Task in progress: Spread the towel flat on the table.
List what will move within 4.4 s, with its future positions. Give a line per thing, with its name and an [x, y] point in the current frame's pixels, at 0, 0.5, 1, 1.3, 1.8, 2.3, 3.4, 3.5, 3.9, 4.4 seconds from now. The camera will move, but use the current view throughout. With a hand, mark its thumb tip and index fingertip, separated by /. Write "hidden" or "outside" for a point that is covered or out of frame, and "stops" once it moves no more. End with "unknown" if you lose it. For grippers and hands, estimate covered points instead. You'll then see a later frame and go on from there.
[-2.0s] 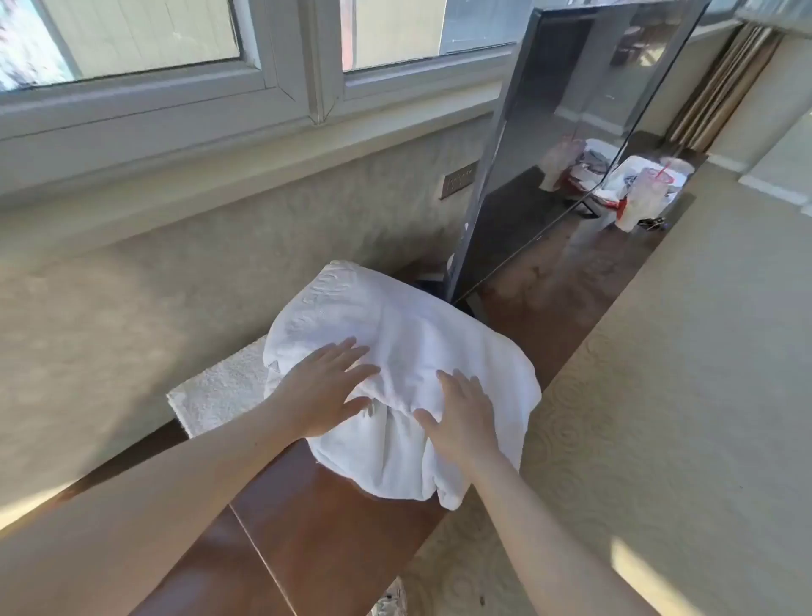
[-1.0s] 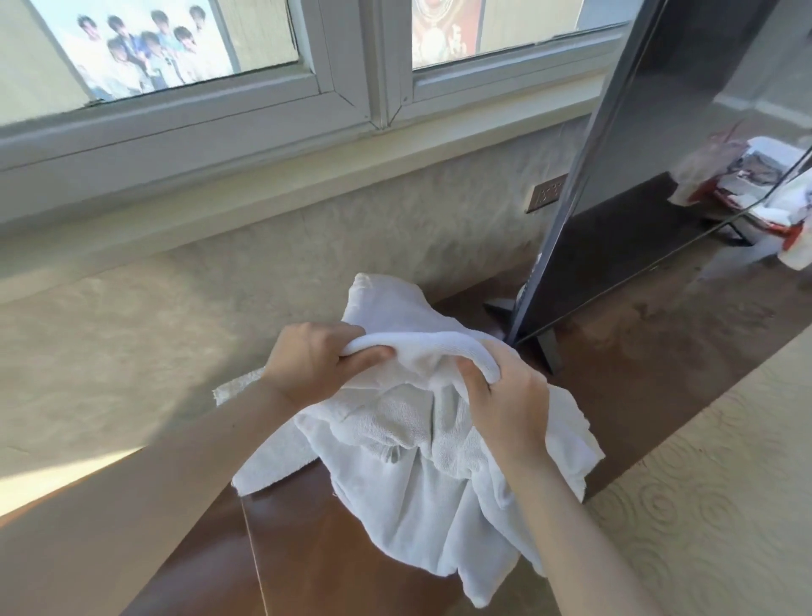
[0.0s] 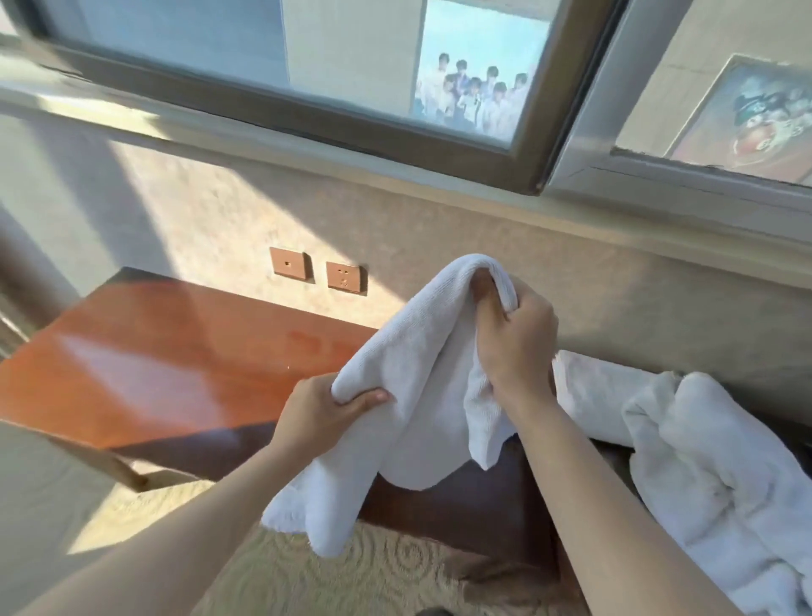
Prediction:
white towel with frayed hem: [412, 381] [333, 342] [343, 249] [327, 340] [313, 372] [315, 386] [317, 409] [317, 409] [317, 409] [316, 397]
left hand: [390, 395]/[340, 411] [305, 317]/[258, 330] [296, 221]/[264, 219] [272, 340]/[249, 336] [259, 358]/[243, 382] [279, 361]/[287, 339] [258, 365]/[266, 343] [254, 358]/[259, 337] [246, 322]/[241, 311] [248, 308]/[237, 312]
right hand: [482, 267]/[485, 319] [406, 266]/[405, 298] [426, 236]/[434, 234] [360, 357]/[373, 372] [301, 380]/[328, 386] [293, 363]/[325, 349] [282, 376]/[309, 361] [283, 377]/[310, 360] [289, 372]/[312, 357] [286, 378]/[307, 358]

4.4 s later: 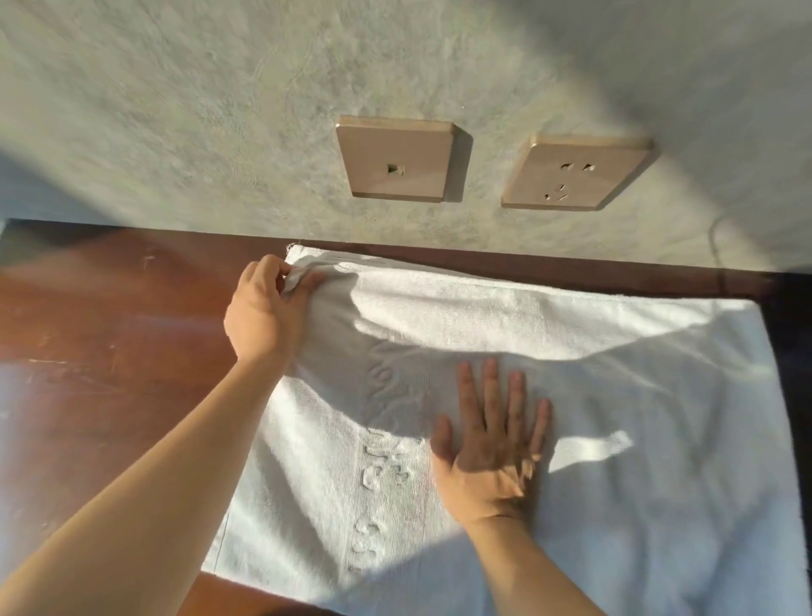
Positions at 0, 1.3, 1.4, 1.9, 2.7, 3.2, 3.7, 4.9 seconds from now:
white towel with frayed hem: [514, 438] [515, 443] [515, 443] [515, 443] [515, 443] [509, 449] [498, 449] [490, 432]
left hand: [310, 270]/[289, 282] [445, 344]/[451, 298] [441, 321]/[444, 275] [403, 460]/[394, 404] [291, 503]/[239, 452] [231, 533]/[204, 505] [261, 513]/[251, 472] [282, 233]/[281, 238]

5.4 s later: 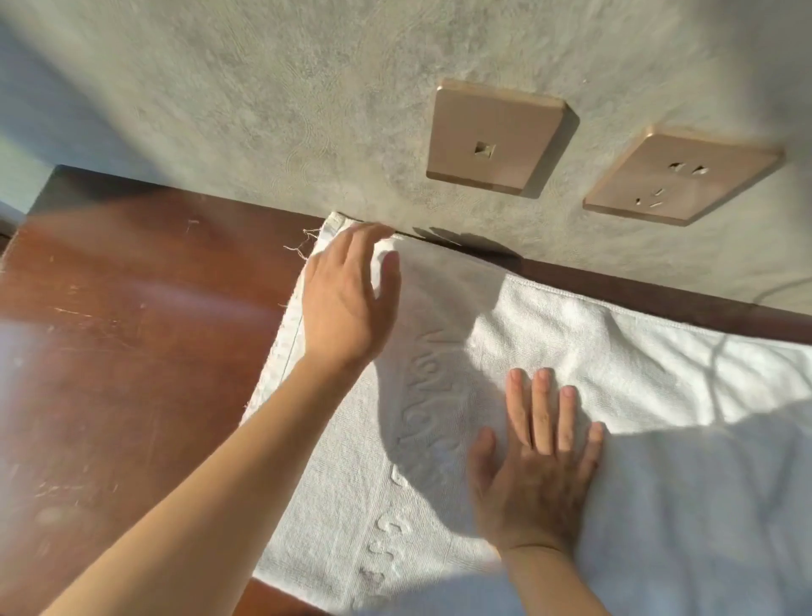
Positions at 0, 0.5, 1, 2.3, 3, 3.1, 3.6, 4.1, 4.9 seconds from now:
left hand: [391, 252]/[387, 229] [466, 351]/[466, 294] [442, 422]/[446, 370] [524, 422]/[515, 354] [522, 421]/[519, 351] [523, 422]/[520, 353] [534, 426]/[525, 355] [581, 511]/[589, 443] [610, 561]/[612, 478]
right hand: [491, 431]/[525, 375] [496, 424]/[525, 374] [509, 446]/[521, 396] [634, 351]/[649, 308] [648, 444]/[673, 390] [715, 448]/[740, 399] [622, 569]/[662, 508] [713, 591]/[761, 542] [726, 493]/[766, 445]

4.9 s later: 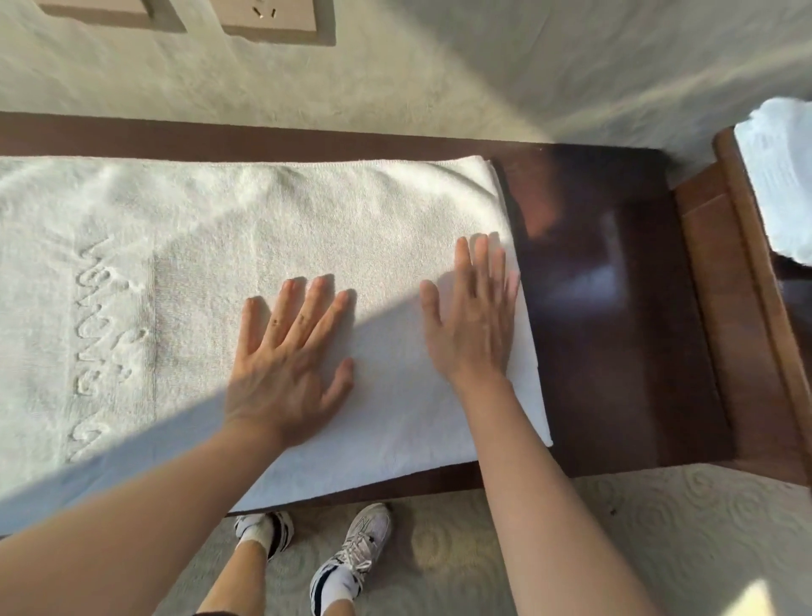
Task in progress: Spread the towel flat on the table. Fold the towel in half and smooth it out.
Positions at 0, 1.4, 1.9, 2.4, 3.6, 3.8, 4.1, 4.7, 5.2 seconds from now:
white towel with frayed hem: [228, 328] [228, 328] [228, 328] [228, 328] [273, 324] [279, 311] [211, 315] outside [29, 330]
left hand: [347, 359]/[340, 293] [351, 367]/[343, 303] [254, 259]/[239, 202] [234, 239]/[234, 187] [519, 287]/[498, 316] [509, 233]/[465, 251] [362, 164]/[317, 176] outside outside
right hand: [430, 281]/[464, 240] [450, 369]/[482, 317] [340, 380]/[363, 318] [334, 369]/[359, 309] [491, 371]/[497, 376] [427, 380]/[434, 386] [213, 408]/[254, 401] outside outside

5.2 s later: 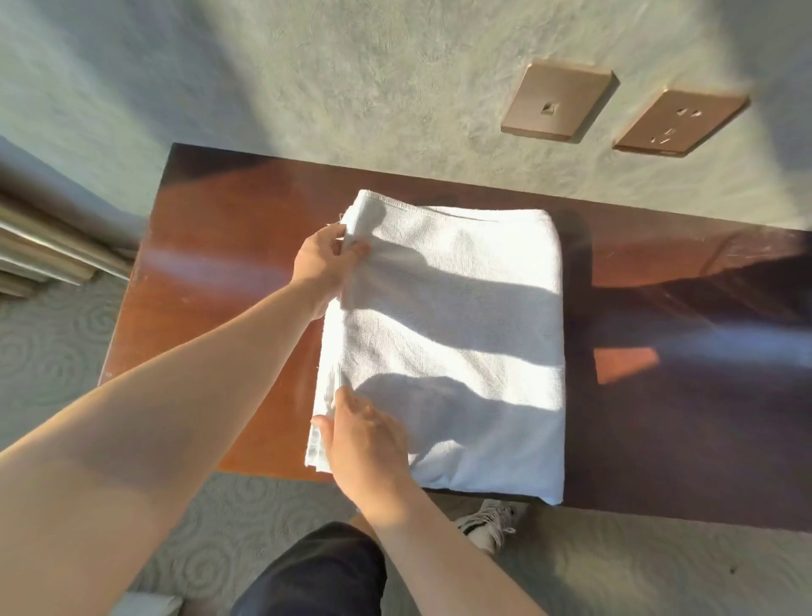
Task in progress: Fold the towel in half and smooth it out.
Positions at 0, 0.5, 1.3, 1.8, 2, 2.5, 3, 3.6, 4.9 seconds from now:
white towel with frayed hem: [444, 345] [437, 341] [476, 338] [482, 330] stops
left hand: [364, 239]/[356, 238] [444, 411]/[422, 358] [460, 365]/[459, 324] [466, 366]/[461, 315] [463, 368]/[460, 314] [463, 368]/[461, 313] [455, 357]/[462, 313] [455, 247]/[458, 208] [490, 313]/[503, 270]
right hand: [318, 404]/[338, 379] [469, 340]/[447, 312] [512, 355]/[509, 336] [549, 301]/[562, 261] [570, 275]/[595, 247] [540, 295]/[566, 260] [502, 349]/[531, 314] stops

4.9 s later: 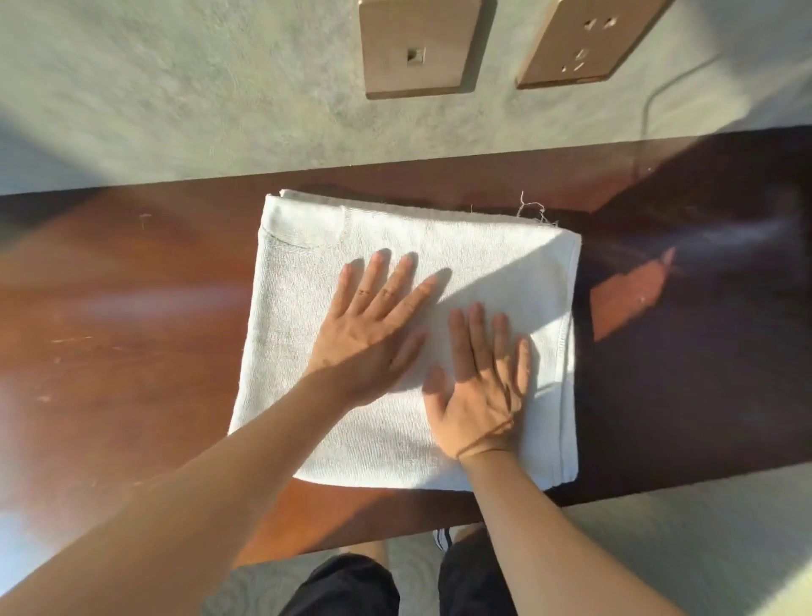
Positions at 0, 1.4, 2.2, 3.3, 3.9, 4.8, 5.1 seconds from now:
white towel with frayed hem: [412, 340] [412, 340] [462, 291] [420, 230] [428, 220] [434, 232] [428, 239]
left hand: [418, 327]/[423, 270] [410, 393]/[387, 342] [424, 418]/[403, 388] [324, 145]/[313, 200] [305, 274]/[276, 249] [264, 226]/[276, 236] [316, 294]/[286, 241]
right hand: [440, 366]/[467, 312] [540, 335]/[543, 281] [490, 387]/[512, 367] [520, 155]/[517, 167] [572, 218]/[565, 192] [579, 154]/[564, 153] [565, 163]/[543, 181]

